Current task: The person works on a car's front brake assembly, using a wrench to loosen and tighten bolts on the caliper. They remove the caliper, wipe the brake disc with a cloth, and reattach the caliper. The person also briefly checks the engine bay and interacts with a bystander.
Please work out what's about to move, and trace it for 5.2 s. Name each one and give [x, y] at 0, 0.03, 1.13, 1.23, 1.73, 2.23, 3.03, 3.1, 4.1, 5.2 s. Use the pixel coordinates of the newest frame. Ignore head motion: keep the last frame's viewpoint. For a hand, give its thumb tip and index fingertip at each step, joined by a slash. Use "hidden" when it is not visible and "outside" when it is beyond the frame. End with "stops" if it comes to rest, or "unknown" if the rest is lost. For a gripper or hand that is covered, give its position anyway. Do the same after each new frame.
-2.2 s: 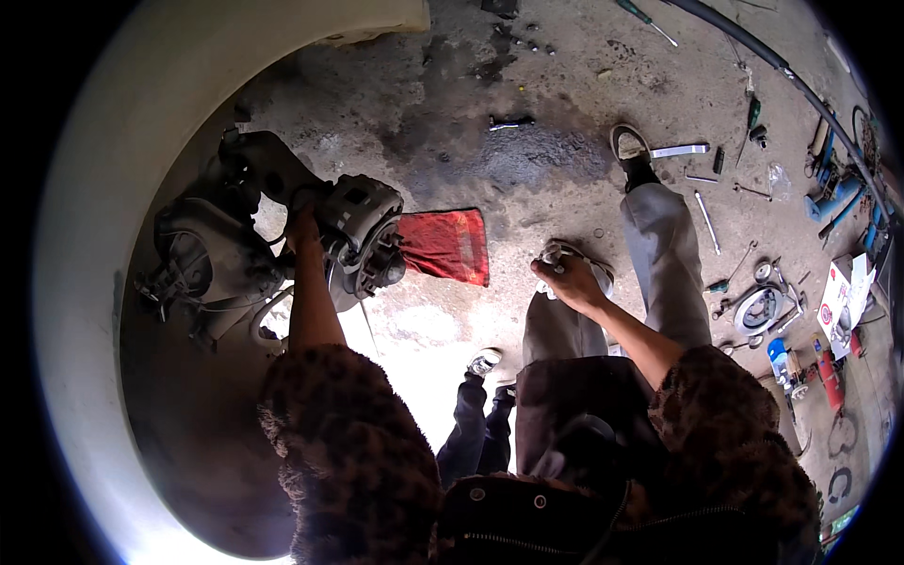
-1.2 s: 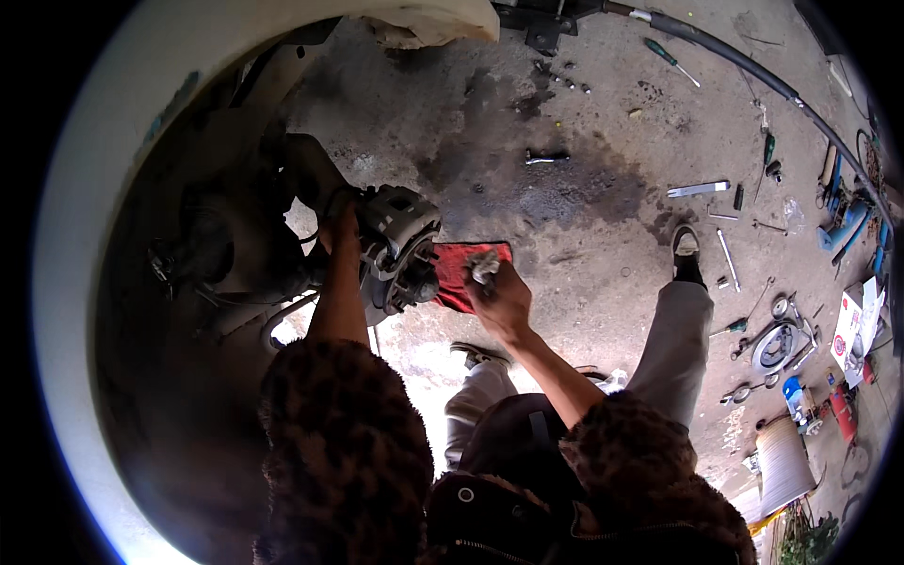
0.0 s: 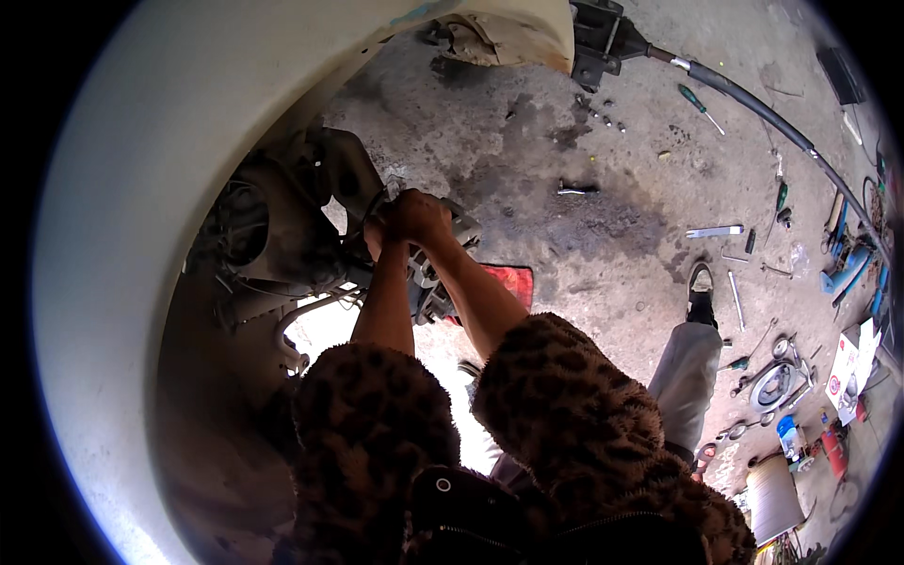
crumpled white rag: [394, 191] [392, 192] [395, 193] [394, 195] [394, 203] [392, 206] [391, 205] [392, 208] [384, 206] [386, 201]
right hand: [381, 209]/[399, 215] [380, 210]/[399, 215] [380, 216]/[399, 217] [378, 219]/[398, 221] [375, 226]/[399, 228] stops

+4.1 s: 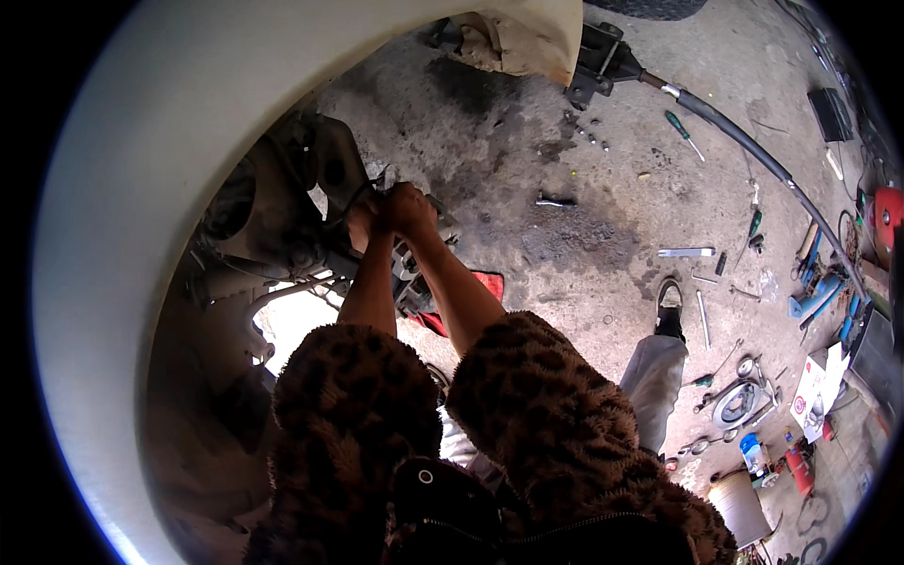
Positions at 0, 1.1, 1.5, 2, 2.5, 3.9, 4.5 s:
right hand: [366, 199]/[394, 201] [369, 197]/[393, 199] [369, 192]/[391, 196] [366, 191]/[389, 195] [371, 197]/[389, 194] [372, 182]/[384, 173] [360, 197]/[381, 196]

